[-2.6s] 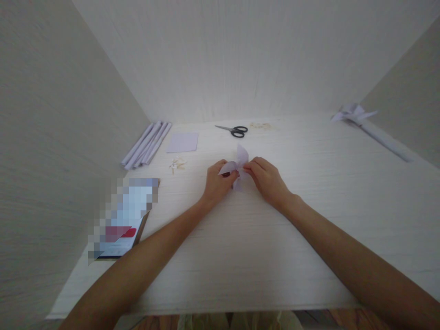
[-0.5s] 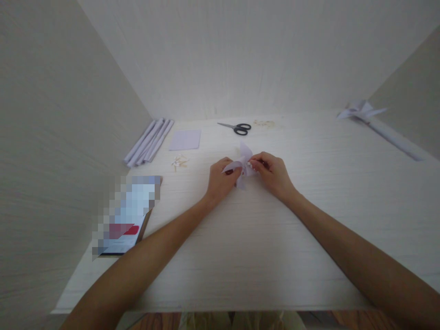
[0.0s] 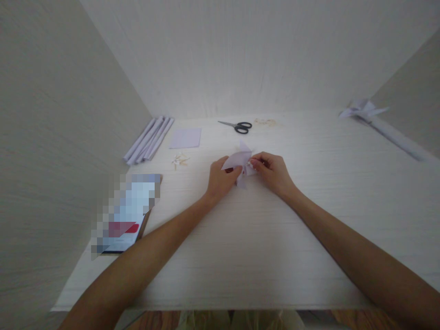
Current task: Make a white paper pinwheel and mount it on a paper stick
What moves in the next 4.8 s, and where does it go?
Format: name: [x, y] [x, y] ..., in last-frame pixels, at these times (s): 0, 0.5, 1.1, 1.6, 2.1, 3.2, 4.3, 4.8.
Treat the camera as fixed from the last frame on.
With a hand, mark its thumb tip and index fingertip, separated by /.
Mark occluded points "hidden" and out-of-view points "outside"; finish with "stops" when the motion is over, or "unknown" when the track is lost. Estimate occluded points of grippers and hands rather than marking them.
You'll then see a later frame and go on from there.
white paper pinwheel head: [242, 162] [242, 162] [240, 161] [239, 162] [241, 164] [239, 172] [242, 176] [241, 176]
left hand: [240, 166]/[241, 169] [240, 166]/[240, 169] [237, 165]/[236, 168] [238, 165]/[236, 166] [233, 165]/[237, 153] [236, 175]/[232, 160] [234, 179]/[240, 173] [234, 180]/[240, 176]
right hand: [251, 161]/[248, 164] [251, 161]/[249, 164] [252, 160]/[252, 162] [253, 158]/[255, 161] [253, 159]/[256, 162] [254, 186]/[250, 190] [251, 189]/[244, 191] [253, 189]/[242, 187]

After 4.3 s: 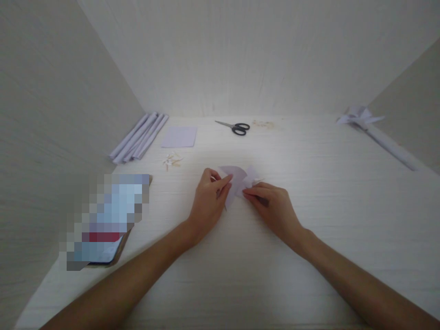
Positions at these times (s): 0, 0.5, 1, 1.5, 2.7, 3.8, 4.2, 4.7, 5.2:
left hand: [230, 184]/[236, 177] [229, 185]/[236, 181] [229, 184]/[235, 181] [230, 184]/[235, 182] [233, 186]/[239, 184] [229, 186]/[235, 186] stops
right hand: [247, 195]/[240, 197] [249, 195]/[237, 192] [249, 198]/[239, 192] [250, 198]/[238, 189] stops

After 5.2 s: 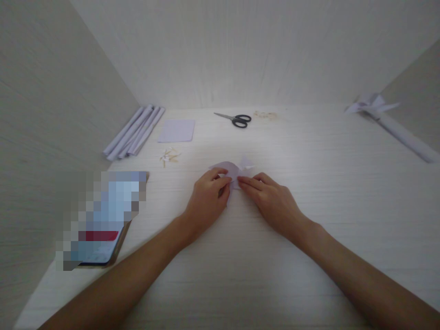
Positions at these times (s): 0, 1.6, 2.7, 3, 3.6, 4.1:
white paper pinwheel head: [234, 172] [245, 164] [251, 156] [252, 159] [254, 158] [259, 160]
right hand: [250, 192]/[237, 184] [252, 194]/[243, 185] [279, 172]/[278, 162] [272, 167]/[273, 161] [266, 171]/[265, 168] [268, 170]/[264, 171]

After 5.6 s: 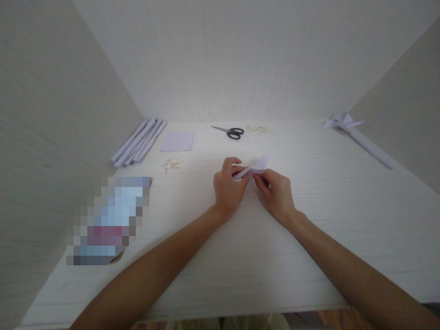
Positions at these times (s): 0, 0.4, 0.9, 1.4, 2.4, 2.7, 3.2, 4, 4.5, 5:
left hand: [249, 174]/[243, 164] [249, 174]/[243, 164] [248, 173]/[240, 163] [249, 173]/[240, 163] [250, 175]/[244, 165] [250, 176]/[246, 166] [251, 177]/[246, 166] [255, 178]/[248, 166] stops

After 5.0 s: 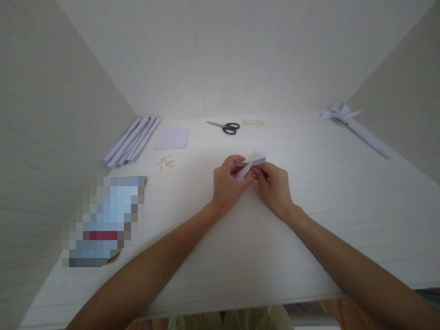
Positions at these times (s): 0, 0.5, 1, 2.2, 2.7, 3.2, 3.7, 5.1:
left hand: [252, 173]/[247, 161] [250, 171]/[251, 164] [247, 165]/[245, 155] [249, 165]/[243, 154] [249, 165]/[245, 157] [245, 166]/[244, 156] stops

